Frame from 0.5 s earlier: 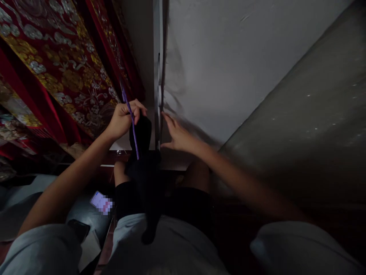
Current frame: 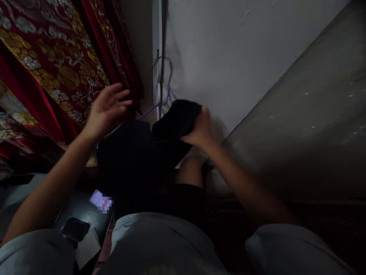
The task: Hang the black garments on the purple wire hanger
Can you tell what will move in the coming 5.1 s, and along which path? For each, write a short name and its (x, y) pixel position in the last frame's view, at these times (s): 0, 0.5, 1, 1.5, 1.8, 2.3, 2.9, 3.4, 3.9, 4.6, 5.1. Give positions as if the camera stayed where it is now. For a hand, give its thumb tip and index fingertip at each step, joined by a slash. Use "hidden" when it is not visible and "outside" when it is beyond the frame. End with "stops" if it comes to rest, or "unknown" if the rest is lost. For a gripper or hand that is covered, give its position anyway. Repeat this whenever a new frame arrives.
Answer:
black short-sleeved garment: (148, 149) (163, 124) (170, 127) (167, 128) (166, 128) (164, 129) (165, 138) (160, 135) (165, 127) (161, 160) (158, 163)
purple wire hanger: (160, 107) (158, 88) (169, 89) stops
left hand: (129, 108)/(125, 89) (152, 140)/(157, 125) (173, 154)/(173, 153) (169, 156)/(170, 154) (168, 157)/(172, 151) (167, 154)/(169, 152) (172, 113)/(170, 108) (159, 97)/(155, 105) (123, 139)/(130, 146) (155, 140)/(158, 142) (148, 131)/(154, 130)
right hand: (173, 131)/(182, 112) (175, 118)/(189, 84) (172, 143)/(175, 146) (168, 151)/(171, 156) (170, 154)/(171, 160) (175, 118)/(174, 124) (174, 98)/(173, 112) (161, 113)/(164, 120) (160, 138)/(162, 145) (167, 142)/(160, 148) (150, 149)/(154, 146)

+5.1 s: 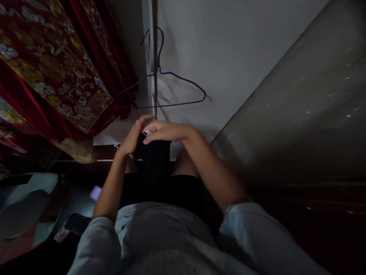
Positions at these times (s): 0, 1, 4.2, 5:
black short-sleeved garment: (153, 157) (164, 135) (166, 123) (132, 156)
purple wire hanger: (158, 84) (171, 78) (160, 76) (121, 114)
left hand: (142, 124)/(148, 123) (131, 126)/(122, 125) (129, 86)/(128, 96) (134, 120)/(137, 123)
right hand: (144, 143)/(148, 140) (176, 110)/(187, 110) (199, 91)/(194, 99) (165, 127)/(158, 120)

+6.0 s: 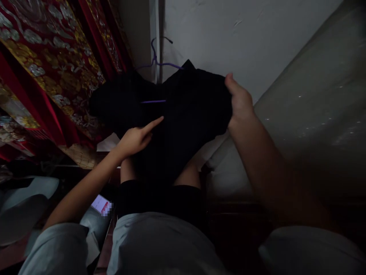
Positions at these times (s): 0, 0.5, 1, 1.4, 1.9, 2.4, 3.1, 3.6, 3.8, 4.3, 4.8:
black short-sleeved garment: (166, 122) (162, 133) (162, 132) (162, 130) (163, 131) (156, 129) (156, 135) (161, 141) (159, 157) (161, 168) (164, 142)
purple wire hanger: (142, 96) (156, 92) stops
left hand: (152, 137)/(161, 122) (171, 157)/(168, 160) (162, 160)/(150, 149) (165, 163)/(165, 160) (162, 162)/(161, 163) (165, 152)/(164, 150) (130, 94)/(129, 96) (123, 152)/(128, 155) (141, 151)/(144, 151) (157, 154)/(164, 152) (122, 140)/(121, 147)

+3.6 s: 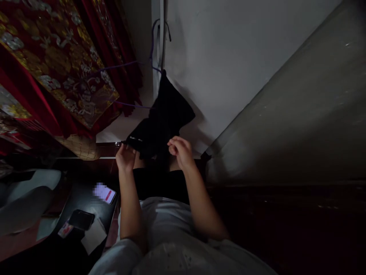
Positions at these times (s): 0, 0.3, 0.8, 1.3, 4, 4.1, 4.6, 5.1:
black short-sleeved garment: (163, 128) (163, 144) (165, 157) (167, 129) (167, 117) (155, 142) (139, 168) (167, 111)
purple wire hanger: (146, 76) (146, 76) (146, 76) (146, 76) (123, 65) (124, 88) (141, 120) (180, 54)
left hand: (124, 142)/(129, 145) (144, 139)/(146, 139) (160, 142)/(167, 139) (122, 129)/(121, 137) (118, 83)/(122, 80) (121, 90)/(123, 92) (169, 104)/(161, 119) (101, 82)/(101, 76)
right hand: (169, 139)/(170, 145) (168, 151)/(169, 141) (162, 145)/(166, 147) (172, 91)/(176, 97) (237, 88)/(205, 96) (228, 110)/(194, 118) (154, 125)/(155, 98) (196, 92)/(214, 61)

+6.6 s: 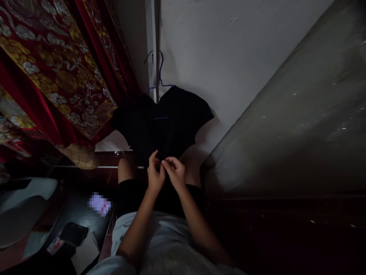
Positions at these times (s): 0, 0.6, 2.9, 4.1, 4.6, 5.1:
black short-sleeved garment: (160, 128) (158, 128) (148, 150) (148, 146) (145, 138) (162, 137)
left hand: (162, 161)/(157, 150) (160, 162)/(164, 158) (148, 205)/(149, 198) (165, 112)/(167, 113) (108, 93)/(112, 95) (124, 129)/(130, 134)
right hand: (162, 160)/(164, 160) (164, 159)/(163, 162) (179, 90)/(176, 101) (167, 111)/(171, 121) (163, 128)/(166, 134) (177, 143)/(179, 150)

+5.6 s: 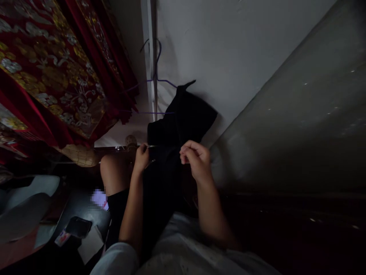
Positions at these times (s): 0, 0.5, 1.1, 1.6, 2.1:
black short-sleeved garment: (169, 149) (166, 177) (165, 187) (173, 159) (147, 152)
left hand: (151, 145)/(151, 146) (165, 152)/(167, 153) (171, 148)/(182, 162) (136, 158)/(132, 153) (107, 131)/(107, 133)
right hand: (182, 147)/(182, 154) (174, 158)/(176, 161) (199, 161)/(169, 162) (220, 110)/(198, 108) (174, 116)/(179, 122)

